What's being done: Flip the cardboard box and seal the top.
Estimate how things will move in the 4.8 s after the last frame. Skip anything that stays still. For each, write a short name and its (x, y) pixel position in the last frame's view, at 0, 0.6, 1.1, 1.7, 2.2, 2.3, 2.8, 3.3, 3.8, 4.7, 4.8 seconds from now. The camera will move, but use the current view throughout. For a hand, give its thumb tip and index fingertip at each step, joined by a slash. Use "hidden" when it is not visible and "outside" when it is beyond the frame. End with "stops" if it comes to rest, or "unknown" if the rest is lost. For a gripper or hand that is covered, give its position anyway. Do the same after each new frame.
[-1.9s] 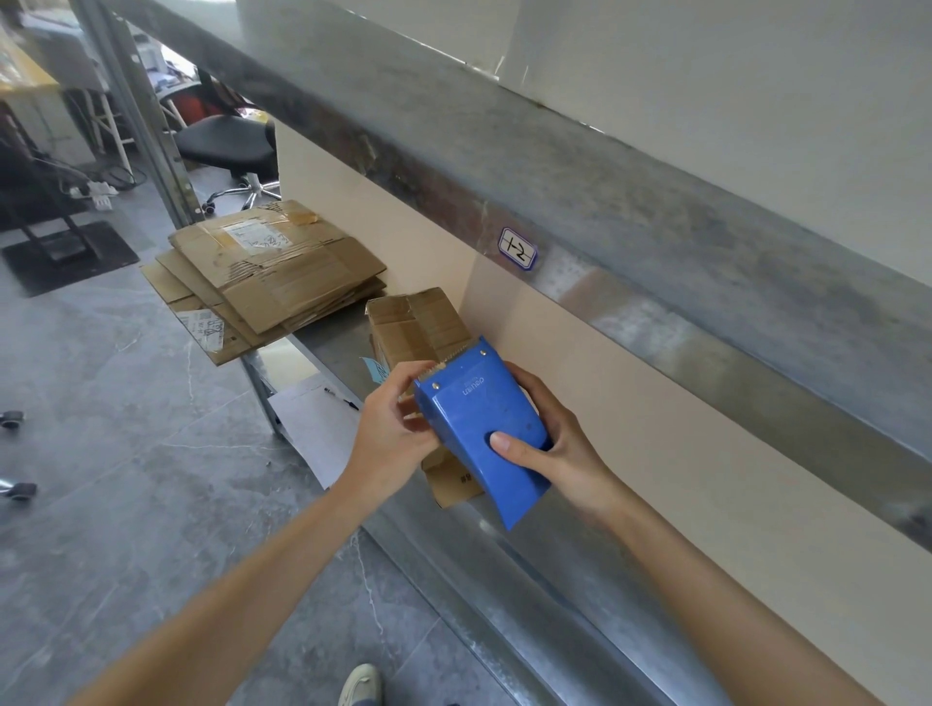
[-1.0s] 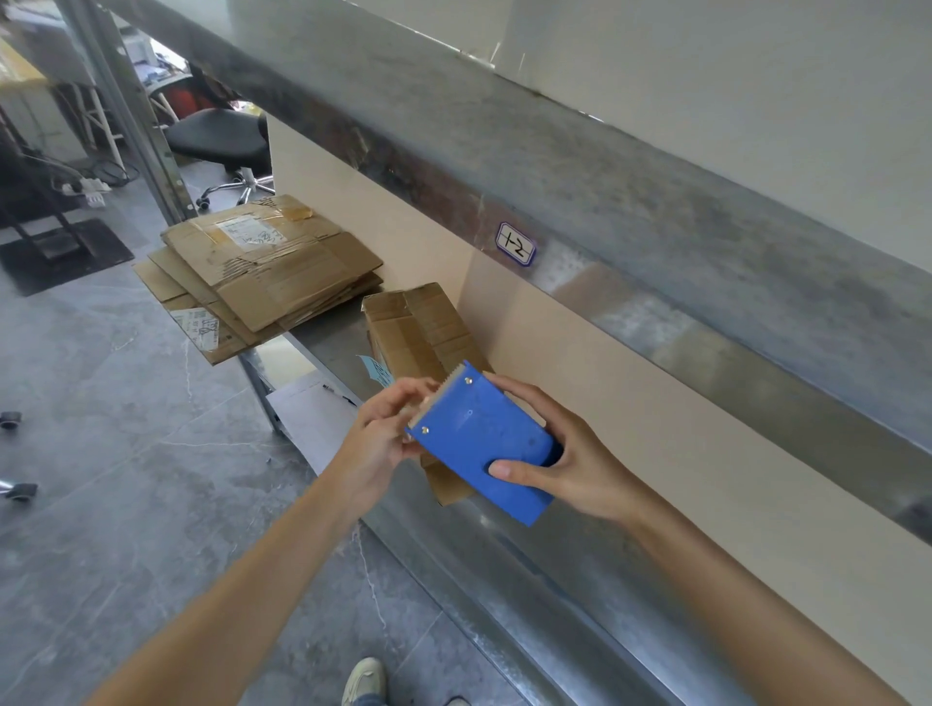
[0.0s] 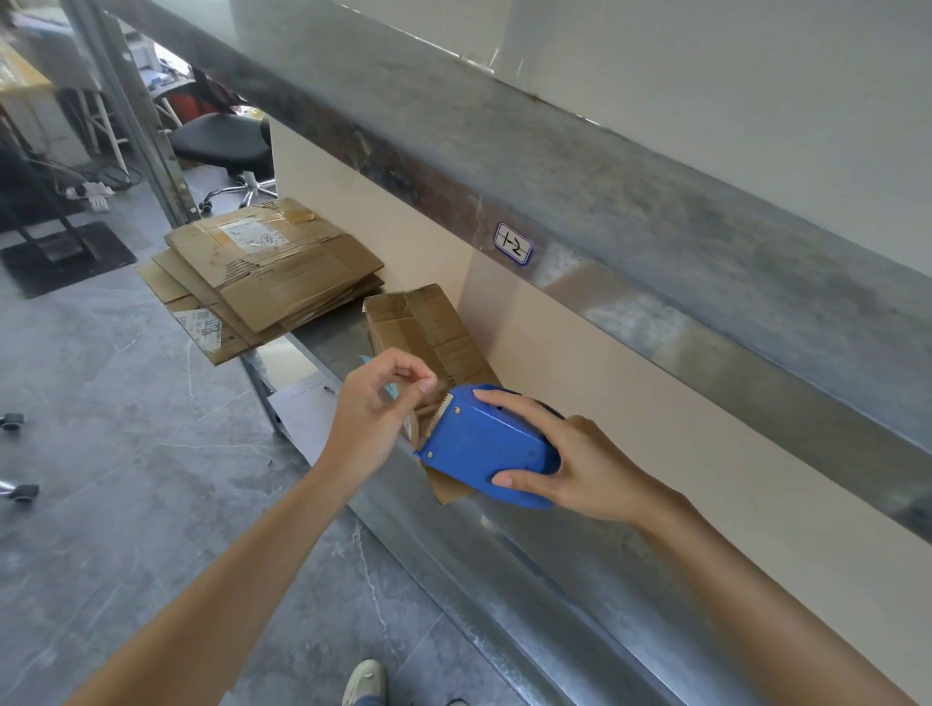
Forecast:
blue tape dispenser: (491, 445) (562, 453) (561, 447) (554, 437) (558, 429) (560, 429) (558, 427) (561, 427) (556, 411) stops
cardboard box with blue sticky note: (428, 352) (428, 352) (428, 352) (428, 352) (428, 352) (428, 352) (428, 352) (394, 350) (399, 354) (374, 367) (377, 365)
left hand: (431, 382)/(434, 383) (394, 426)/(381, 425) (397, 417)/(386, 418) (410, 405)/(406, 406) (414, 389)/(416, 376) (413, 389)/(416, 378) (418, 411)/(415, 383) (423, 423)/(416, 382) (456, 435)/(443, 388) (381, 437)/(386, 390) (383, 437)/(387, 389)
right hand: (493, 477)/(480, 390) (554, 460)/(538, 404) (554, 453)/(540, 398) (553, 445)/(546, 388) (553, 437)/(551, 382) (554, 438)/(551, 381) (556, 437)/(550, 380) (556, 437)/(551, 379) (552, 424)/(545, 361) (552, 415)/(540, 357) (543, 413)/(536, 359)

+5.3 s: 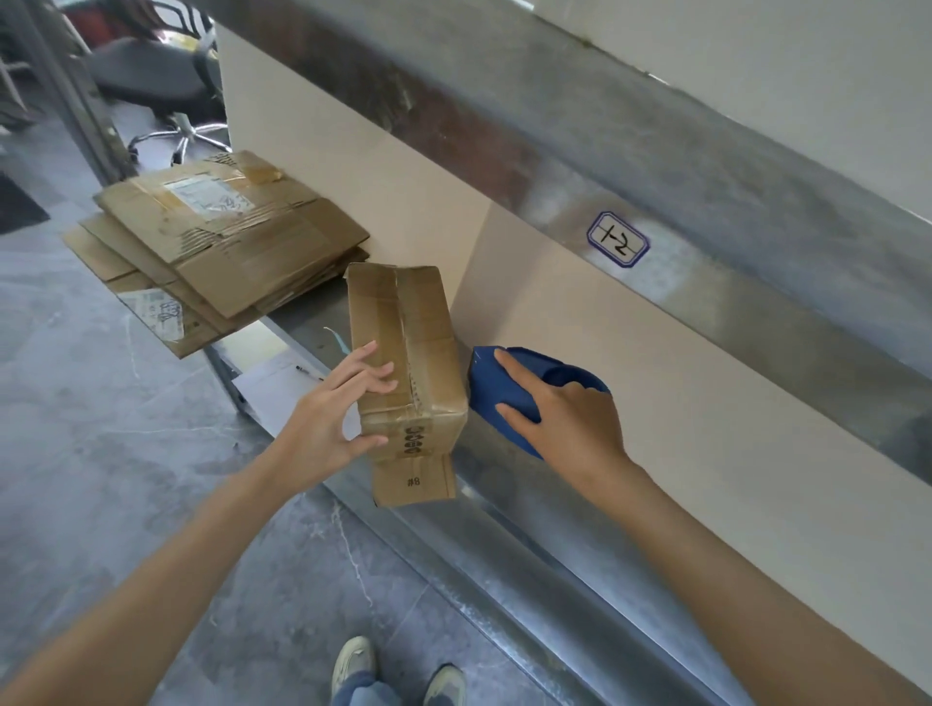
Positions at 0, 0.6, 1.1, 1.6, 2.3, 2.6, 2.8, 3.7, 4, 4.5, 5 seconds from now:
blue tape dispenser: (527, 395) (504, 379) (521, 407) (530, 417) (535, 420) (559, 421) stops
left hand: (390, 443)/(392, 391) (401, 436)/(406, 381) (404, 432)/(407, 379) (405, 431)/(408, 381) (413, 435)/(408, 369) (424, 425)/(410, 371) (414, 419)/(405, 373) (418, 398)/(404, 381) (401, 400)/(404, 384) (365, 407)/(403, 377) (392, 395)/(405, 382)
right hand: (507, 395)/(503, 341) (484, 378)/(495, 335) (512, 415)/(531, 365) (522, 418)/(545, 371) (531, 422)/(555, 377) (452, 416)/(464, 352) (438, 408)/(442, 363) (446, 383)/(448, 339) (463, 375)/(454, 344) (491, 390)/(454, 351) (453, 374)/(454, 352)

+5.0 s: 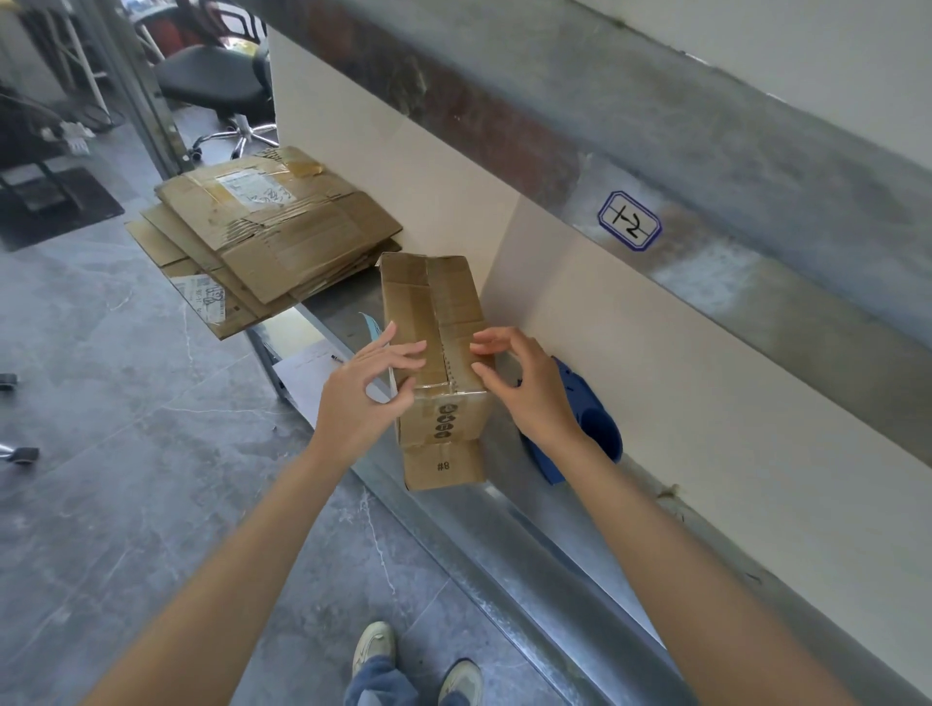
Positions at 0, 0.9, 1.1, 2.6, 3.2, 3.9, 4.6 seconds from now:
cardboard box with blue sticky note: (435, 362) (436, 360) (437, 361) (422, 354) (400, 362) (408, 368) (413, 361)
left hand: (412, 383)/(425, 370) (438, 382)/(427, 371) (441, 377)/(428, 369) (350, 314)/(350, 266) (321, 332)/(318, 299) (335, 343)/(323, 287) (341, 366)/(342, 302)
right hand: (473, 365)/(475, 342) (454, 373)/(462, 354) (457, 359)/(462, 348) (455, 383)/(516, 333) (464, 374)/(503, 321) (470, 384)/(488, 333) (477, 371)/(518, 330)

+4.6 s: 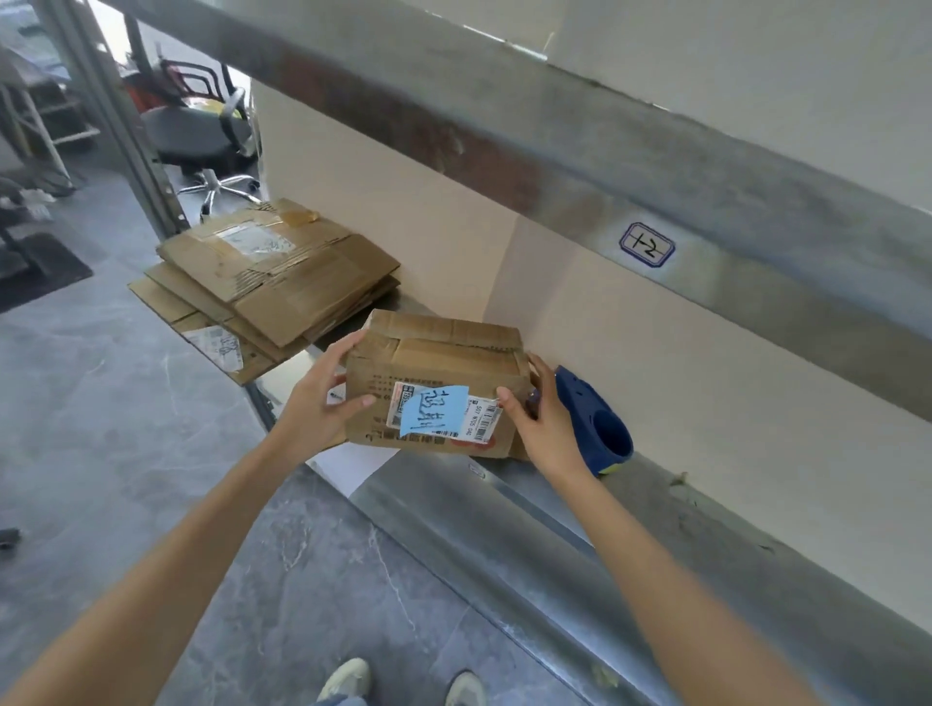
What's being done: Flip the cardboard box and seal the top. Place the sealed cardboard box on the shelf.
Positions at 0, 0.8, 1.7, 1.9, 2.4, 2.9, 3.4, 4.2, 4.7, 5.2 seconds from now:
cardboard box with blue sticky note: (437, 384) (429, 342) (448, 365) (444, 366) (432, 344) (516, 352) (924, 651) outside outside outside
left hand: (370, 397)/(365, 336) (355, 308)/(363, 294) (390, 369)/(385, 311) (388, 383)/(378, 313) (382, 363)/(356, 282) (457, 347)/(433, 269) (799, 589)/(794, 470) outside outside outside
right hand: (497, 387)/(529, 346) (482, 391)/(541, 347) (503, 399)/(544, 357) (521, 373)/(554, 355) (501, 341)/(534, 331) (588, 398)/(648, 370) outside outside outside outside

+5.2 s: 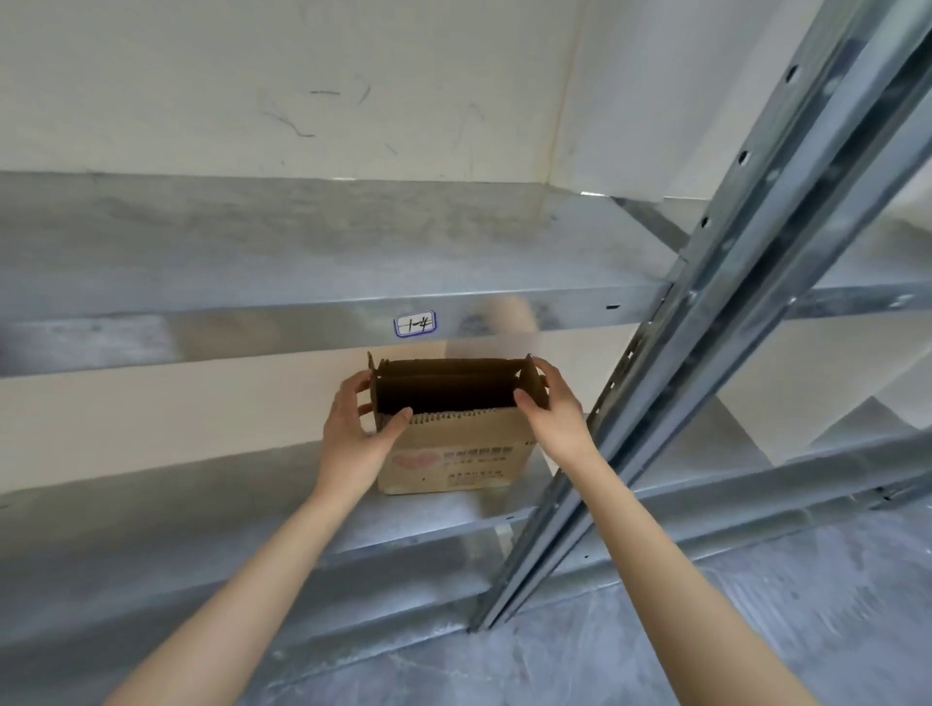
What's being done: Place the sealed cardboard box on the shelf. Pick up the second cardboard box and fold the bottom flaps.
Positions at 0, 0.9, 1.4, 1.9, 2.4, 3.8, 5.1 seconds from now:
cardboard box with blue sticky note: (454, 424) (514, 397) (514, 397) hidden hidden hidden hidden
left hand: (411, 408)/(376, 372) outside outside outside unknown
right hand: (519, 387)/(532, 356) (147, 420)/(160, 359) outside outside outside outside outside

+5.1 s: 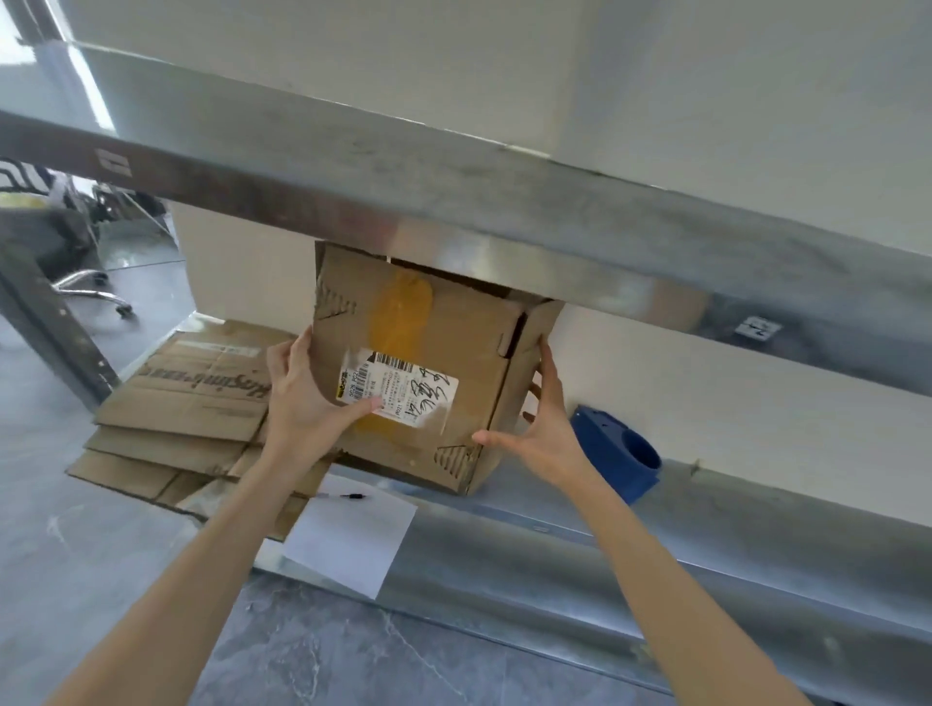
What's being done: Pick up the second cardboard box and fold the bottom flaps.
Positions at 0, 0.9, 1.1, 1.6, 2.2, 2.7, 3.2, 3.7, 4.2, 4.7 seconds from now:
cardboard box with yellow tape and white label: (425, 371) (492, 395) (492, 394) (482, 389) (484, 393) (473, 388) (473, 388) (440, 402) (445, 417) (479, 428)
left hand: (381, 399)/(310, 332) (438, 396)/(405, 342) (440, 401)/(414, 340) (429, 411)/(405, 373) (427, 414)/(407, 398) (435, 415)/(410, 381) (421, 368)/(397, 297) (385, 371)/(387, 333) (389, 402)/(389, 365) (437, 407)/(435, 379)
right hand: (466, 437)/(540, 340) (561, 415)/(599, 365) (558, 410)/(593, 365) (541, 420)/(571, 411) (569, 351)/(571, 335) (523, 352)/(534, 321) (538, 393)/(576, 322) (497, 394)/(504, 352) (500, 404)/(502, 361) (548, 420)/(532, 386)

